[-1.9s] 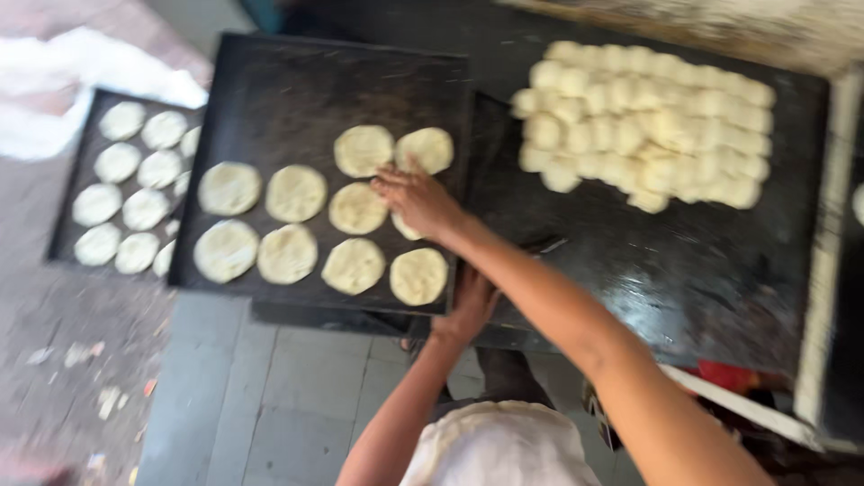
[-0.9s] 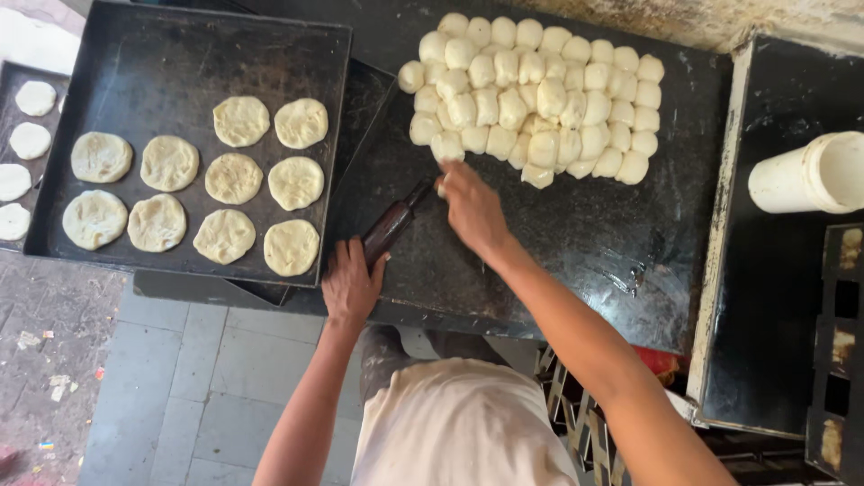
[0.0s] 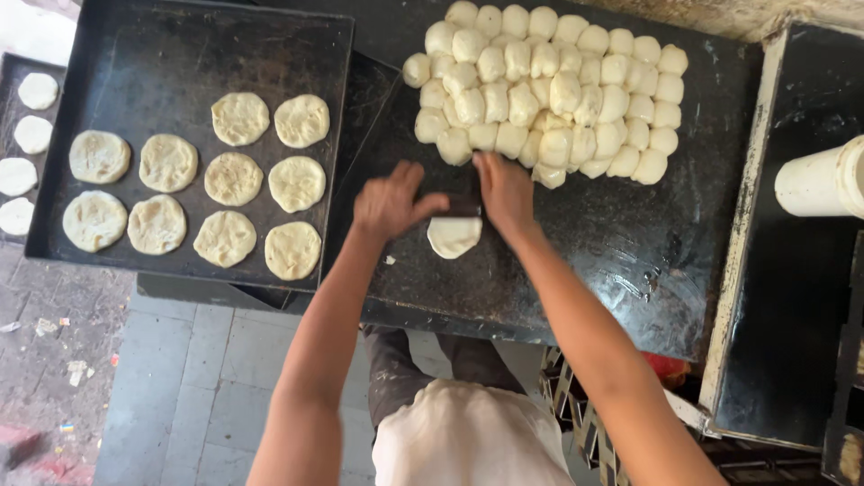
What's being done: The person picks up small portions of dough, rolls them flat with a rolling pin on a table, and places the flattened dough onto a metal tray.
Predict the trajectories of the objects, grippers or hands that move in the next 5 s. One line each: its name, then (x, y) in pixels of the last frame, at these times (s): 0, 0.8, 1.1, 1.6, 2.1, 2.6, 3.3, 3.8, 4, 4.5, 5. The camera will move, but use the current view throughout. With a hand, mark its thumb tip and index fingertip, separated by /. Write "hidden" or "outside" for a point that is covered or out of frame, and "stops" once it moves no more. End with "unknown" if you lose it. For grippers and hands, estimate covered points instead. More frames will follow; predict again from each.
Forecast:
dark wooden rolling pin: (445, 207) (419, 248) (444, 197) (369, 203) (384, 228) (385, 226) (388, 199) (393, 208) (440, 203) (384, 204) (391, 241)
pale dough piece: (454, 232) (456, 206) (458, 205) (450, 202) (161, 64) (164, 71) stops
pale dough piece: (454, 147) (454, 147) (454, 147) (454, 147) (454, 147) (454, 147) (469, 182) (462, 227) (457, 201) (459, 211) (116, 44)
left hand: (448, 219)/(417, 198) (391, 262)/(400, 238) (439, 206)/(421, 185) (379, 234)/(355, 220) (391, 237)/(375, 215) (381, 240)/(370, 211) (388, 226)/(362, 209) (399, 218)/(370, 200) (435, 217)/(413, 185) (390, 231)/(366, 212) (354, 258)/(372, 222)
right hand: (476, 177)/(479, 179) (457, 194)/(462, 186) (487, 158)/(489, 156) (450, 208)/(460, 198) (154, 71)/(146, 74) (303, 139)/(300, 119) (476, 199)/(470, 171) (434, 252)/(447, 209) (484, 162)/(480, 151) (463, 204)/(473, 185) (96, 65)/(98, 62)

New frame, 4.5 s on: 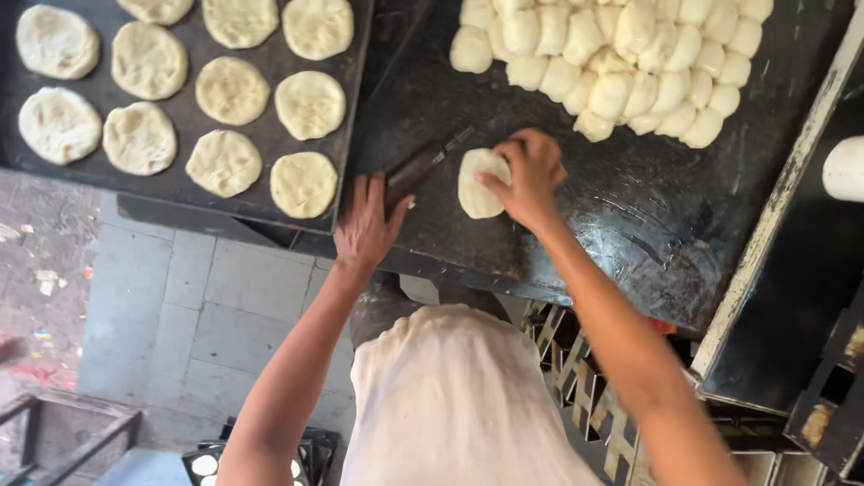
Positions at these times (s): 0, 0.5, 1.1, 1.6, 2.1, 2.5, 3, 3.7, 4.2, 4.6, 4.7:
dark wooden rolling pin: (410, 171) (409, 211) (416, 185) (420, 158) (421, 146) (494, 159) (404, 146) (419, 165) (427, 147) (423, 138) (421, 146)
pale dough piece: (483, 184) outside outside stops
pale dough piece: (470, 51) (470, 51) (462, 44) (503, 163) (498, 170) (488, 190) (480, 175) outside stops
pale dough piece: hidden hidden hidden hidden hidden hidden hidden hidden (614, 68) (507, 125) (504, 119)
left hand: (415, 202)/(389, 179) (367, 226)/(390, 189) (390, 217)/(391, 184) (419, 186)/(389, 165) (429, 170)/(397, 145) (496, 158)/(465, 129) (404, 170)/(374, 149) (417, 186)/(398, 154) (423, 172)/(395, 144) stops
right hand: (494, 178)/(508, 158) outside (454, 57)/(443, 27) (514, 172)/(518, 129) (466, 224)/(492, 163) (536, 113)/(535, 106) (470, 151)/(480, 141) (447, 113)/(447, 112) (624, 75)/(626, 51) (513, 151)/(512, 122) (508, 143)/(498, 117)

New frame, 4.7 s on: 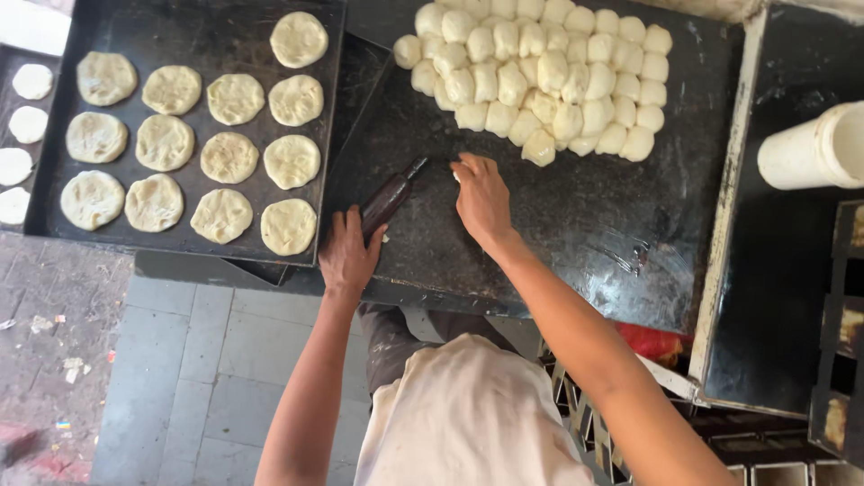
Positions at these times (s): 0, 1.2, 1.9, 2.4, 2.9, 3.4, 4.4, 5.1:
dark wooden rolling pin: (382, 204) (386, 215) (390, 216) (379, 206) (382, 199) (402, 180) (360, 214) (360, 235)
pale dough piece: (460, 173) (451, 216) (232, 32) stops
pale dough piece: (539, 149) (539, 149) (539, 149) (543, 144) (452, 169) (436, 216) (351, 172) (163, 41)
left hand: (385, 224)/(357, 207) (393, 241)/(369, 225) (385, 240)/(365, 221) (374, 230)/(348, 213) (380, 219)/(351, 204) (411, 203)/(381, 185) (358, 236)/(331, 212) (372, 249)/(359, 231)
right hand: (460, 193)/(448, 173) (454, 211)/(467, 191) (272, 41)/(247, 26) (529, 154)/(527, 134) (461, 183)/(447, 174) (429, 203)/(442, 189) (281, 146)/(282, 144) (304, 165)/(294, 165)

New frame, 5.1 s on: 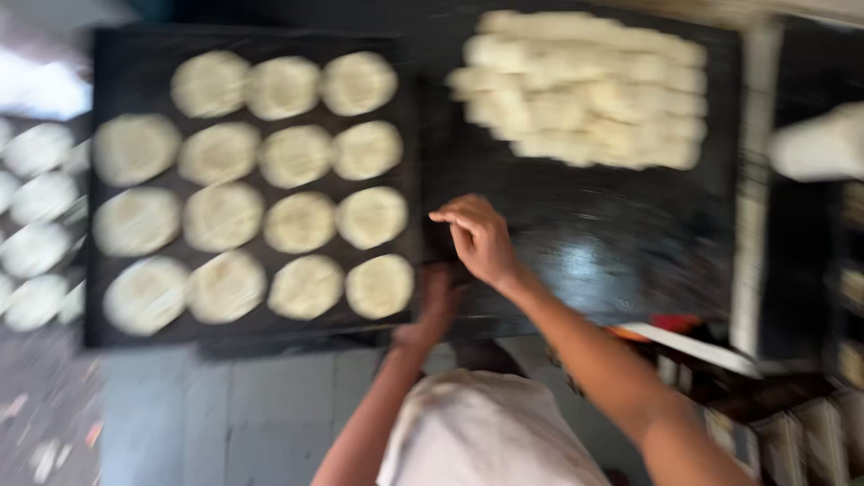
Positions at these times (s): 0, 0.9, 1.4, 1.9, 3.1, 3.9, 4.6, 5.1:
dark wooden rolling pin: (454, 267) (501, 239) (504, 232) (552, 223) (503, 235) (529, 263) (540, 226) (519, 240)
black square metal tray: (251, 186) (251, 186) (251, 186) (251, 186) (251, 186) (337, 165) (47, 221) (112, 173)
pale dough piece: (296, 155) (296, 155) (296, 155) (296, 155) (296, 155) (296, 155) (87, 171) (136, 142)
pale dough piece: (219, 153) (219, 153) (219, 153) (219, 153) (219, 153) (219, 153) (31, 187) (90, 145)
pale dough piece: (136, 149) (136, 149) (136, 149) (136, 149) (136, 149) (136, 149) outside (35, 148)
pale dough piece: (359, 82) (359, 82) (359, 82) (359, 82) (359, 82) (359, 82) (147, 117) (169, 82)
pale dough piece: (283, 88) (283, 88) (283, 88) (283, 88) (283, 88) (283, 88) (107, 129) (127, 94)
pale dough piece: (212, 84) (212, 84) (212, 84) (212, 84) (212, 84) (212, 84) (53, 145) (76, 99)
pale dough piece: hidden (578, 225) (547, 231) (536, 243) (231, 57) (231, 57) (5, 157) (21, 103)
left hand: (469, 282)/(450, 263) (503, 259)/(474, 244) (506, 257)/(480, 243) (562, 223)/(523, 202) (497, 259)/(492, 233) (377, 271)/(368, 266) (40, 303)/outside (212, 288)/(195, 285)
right hand: (453, 215)/(442, 215) (608, 234)/(613, 196) (554, 287)/(564, 225) (595, 179)/(591, 174) unknown

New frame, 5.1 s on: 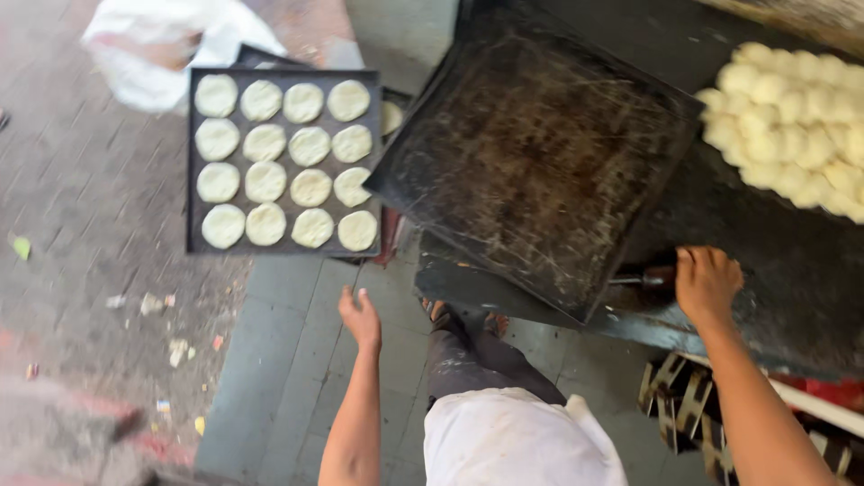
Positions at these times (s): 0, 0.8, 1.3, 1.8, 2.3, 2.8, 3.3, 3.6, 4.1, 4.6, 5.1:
dark wooden rolling pin: (671, 277) (706, 255) (686, 227) (688, 220) (694, 219) (747, 239) (669, 258) (669, 248) (693, 233) (698, 229) (690, 235)
pale dough piece: hidden (781, 128) (753, 257) (734, 230) (762, 249) (735, 264) (723, 276) (598, 247) (599, 258) stops
pale dough piece: hidden hidden hidden hidden hidden hidden hidden hidden hidden (787, 97) (751, 202)
left hand: (364, 284)/(346, 279) (702, 273)/(710, 231) (681, 249)/(673, 210) (672, 253)/(675, 209) (685, 249)/(679, 209) (760, 251)/(718, 221) (670, 278)/(645, 260) (656, 279)/(641, 253) (673, 264)/(656, 235) (693, 257)/(670, 233) (682, 261)/(665, 235)
right hand: (682, 248)/(685, 247) (794, 129)/(791, 101) (781, 261)/(794, 229) (763, 239)/(753, 212) (736, 272)/(769, 226) (784, 210)/(778, 208) (720, 262)/(716, 257) (629, 259)/(625, 259) (705, 241)/(697, 229) (811, 120)/(811, 102) (770, 225)/(769, 203)

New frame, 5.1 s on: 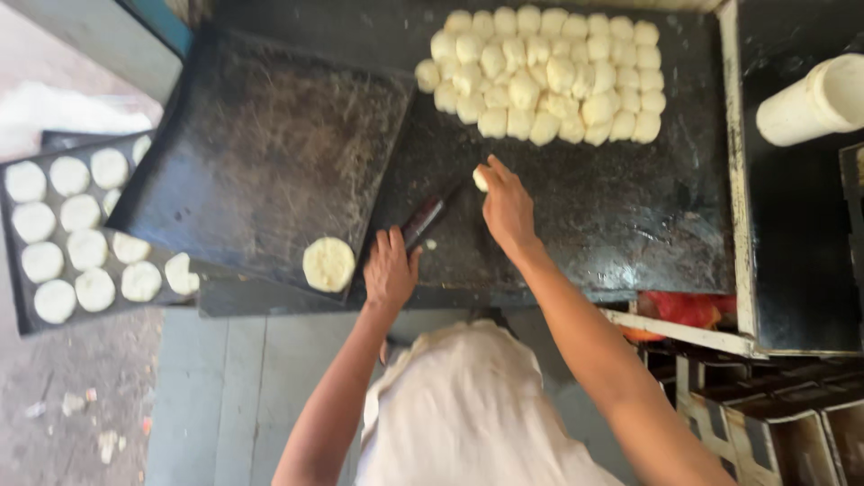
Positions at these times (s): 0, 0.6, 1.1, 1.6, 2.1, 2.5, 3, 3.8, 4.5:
dark wooden rolling pin: (419, 223) (414, 226) (464, 226) (413, 232) (432, 244) (424, 231) (416, 219) (418, 215) (458, 210)
pale dough piece: (483, 178) (477, 228) (471, 225) (462, 222) (280, 244) (273, 249) stops
pale dough piece: hidden hidden hidden hidden hidden hidden (518, 86) (494, 191) (481, 228)
left hand: (418, 248)/(395, 228) (416, 263)/(392, 245) (460, 233)/(434, 210) (423, 251)/(396, 237) (423, 271)/(415, 252) (413, 269)/(401, 249) (418, 243)/(392, 230) (412, 254)/(391, 229) (457, 240)/(431, 221)
right hand: (486, 198)/(478, 179) (478, 250)/(482, 209) (491, 181)/(491, 183) (480, 216)/(489, 199) (306, 257)/(296, 247) (386, 225)/(379, 216) (531, 114)/(523, 93) (491, 208)/(488, 188) (490, 207)/(487, 199)

